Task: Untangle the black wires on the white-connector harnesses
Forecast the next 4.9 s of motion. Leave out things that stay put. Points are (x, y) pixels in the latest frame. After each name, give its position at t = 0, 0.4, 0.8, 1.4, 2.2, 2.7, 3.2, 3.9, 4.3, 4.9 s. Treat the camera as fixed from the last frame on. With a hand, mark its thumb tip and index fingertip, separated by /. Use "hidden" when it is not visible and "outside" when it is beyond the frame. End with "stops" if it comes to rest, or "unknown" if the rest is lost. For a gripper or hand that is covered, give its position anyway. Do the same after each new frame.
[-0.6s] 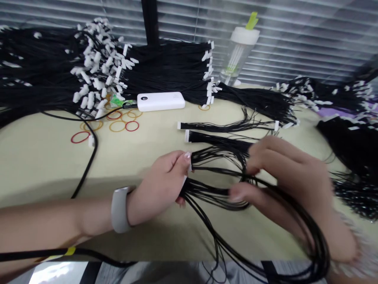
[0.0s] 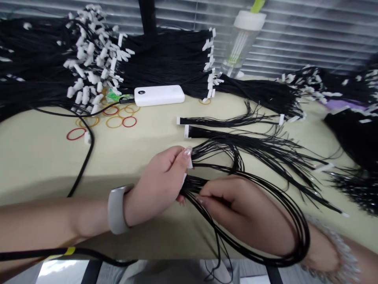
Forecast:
black wire harness with white connectors at both ends: (237, 167) (240, 180) (239, 181) (235, 198) (224, 209) (235, 189) (236, 166) (239, 185) (232, 196) (228, 201)
left hand: (192, 151)/(185, 171) (192, 150)/(186, 172) (195, 155)/(186, 175) (194, 156)/(187, 176) (198, 162)/(188, 181) (192, 151)/(185, 173) (188, 148)/(184, 170) (193, 155)/(185, 177) stops
right hand: (204, 199)/(218, 217) (243, 165)/(242, 170) (327, 101)/(351, 67) (230, 170)/(231, 177) (216, 173)/(214, 180) (232, 179)/(258, 168) (204, 200)/(217, 218) unknown

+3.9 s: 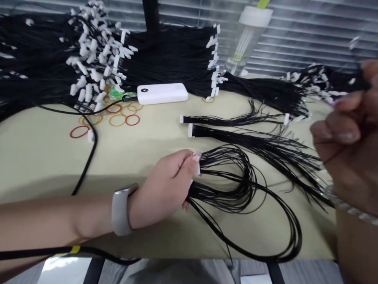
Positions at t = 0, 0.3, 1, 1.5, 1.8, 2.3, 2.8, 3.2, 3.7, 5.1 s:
black wire harness with white connectors at both ends: (247, 185) (240, 197) (235, 201) (236, 204) (236, 204) (236, 206) (236, 206) (234, 217) (233, 226) (250, 184)
left hand: (199, 154)/(191, 177) (198, 154)/(190, 176) (199, 153)/(191, 176) (200, 154)/(192, 177) (199, 154)/(192, 177) (199, 153)/(192, 176) (199, 152)/(192, 176) (204, 158)/(194, 180) (208, 164)/(194, 184) (200, 152)/(190, 174)

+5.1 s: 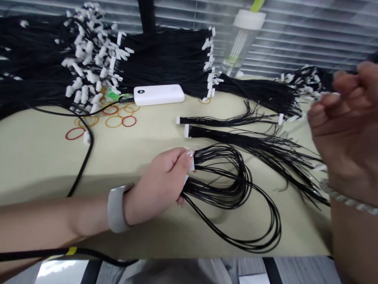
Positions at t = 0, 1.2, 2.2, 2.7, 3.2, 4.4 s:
black wire harness with white connectors at both ends: (242, 183) (231, 203) hidden hidden hidden hidden
right hand: (354, 85)/(352, 66) (230, 173)/(221, 179) unknown

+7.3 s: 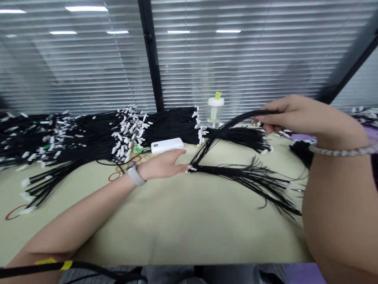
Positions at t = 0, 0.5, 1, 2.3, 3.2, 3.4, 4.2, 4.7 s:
thin black wire harness with white connectors and loose ends: (221, 132) (218, 143) (213, 173) (216, 185) (202, 186) (200, 187) stops
left hand: (192, 165)/(190, 154) (179, 138)/(178, 145) (171, 133)/(179, 148) (186, 146)/(191, 143) (176, 139)/(177, 141) (173, 138)/(175, 140) (177, 138)/(177, 145) (174, 137)/(178, 141)

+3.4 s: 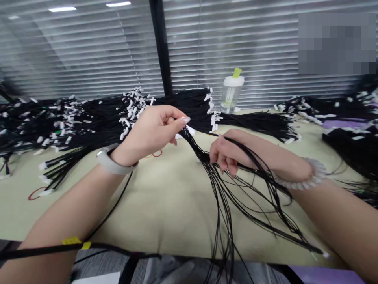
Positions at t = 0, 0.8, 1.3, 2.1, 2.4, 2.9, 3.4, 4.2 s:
thin black wire harness with white connectors and loose ends: (221, 181) (222, 183) (223, 185) (220, 187) (222, 187) (225, 180) (191, 135) (188, 169)
left hand: (188, 121)/(189, 124) (193, 122)/(192, 130) (190, 120)/(193, 125) (196, 125)/(199, 129) (192, 123)/(198, 127) (189, 119)/(198, 125) (148, 80)/(162, 89) (157, 89)/(168, 96)
right hand: (211, 145)/(214, 164) (201, 165)/(224, 166) (204, 150)/(209, 163) (203, 155)/(214, 162) (208, 156)/(216, 162) (215, 149)/(217, 152) (219, 126)/(222, 132) (211, 144)/(206, 147)

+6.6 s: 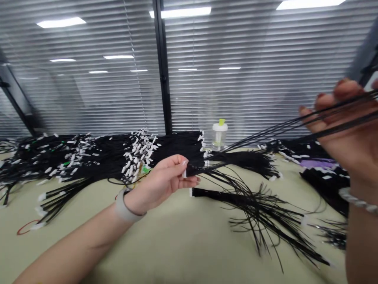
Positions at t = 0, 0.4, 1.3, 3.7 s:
thin black wire harness with white connectors and loose ends: (236, 162) (247, 171) (231, 182) (261, 134)
left hand: (188, 163)/(187, 166) (210, 181)/(205, 164) (229, 155)/(224, 169) unknown

